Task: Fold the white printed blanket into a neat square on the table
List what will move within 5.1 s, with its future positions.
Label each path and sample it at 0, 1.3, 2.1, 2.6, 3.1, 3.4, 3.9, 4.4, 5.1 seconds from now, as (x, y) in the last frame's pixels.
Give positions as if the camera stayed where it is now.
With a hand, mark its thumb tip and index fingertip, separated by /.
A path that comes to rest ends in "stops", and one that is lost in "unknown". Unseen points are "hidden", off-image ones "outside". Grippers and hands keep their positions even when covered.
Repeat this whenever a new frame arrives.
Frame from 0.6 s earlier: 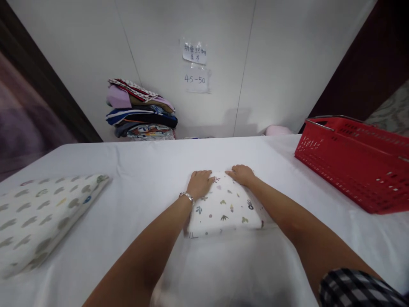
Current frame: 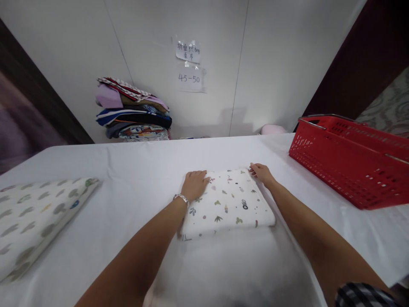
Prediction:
white printed blanket: (228, 203) (227, 201) (227, 201) (226, 201) (226, 202) (226, 201) (228, 203) (228, 204) (232, 179)
left hand: (208, 178)/(207, 172) (208, 178)/(207, 173) (208, 178)/(207, 173) (208, 178)/(207, 173) (209, 178)/(207, 173) (208, 178)/(207, 173) (209, 178)/(208, 174) (209, 178)/(209, 174) (208, 165)/(203, 156)
right hand: (250, 164)/(249, 170) (246, 172)/(246, 171) (247, 169)/(245, 167) (239, 176)/(237, 165) (233, 177)/(232, 171) (235, 173)/(231, 170) (236, 177)/(232, 172) unknown

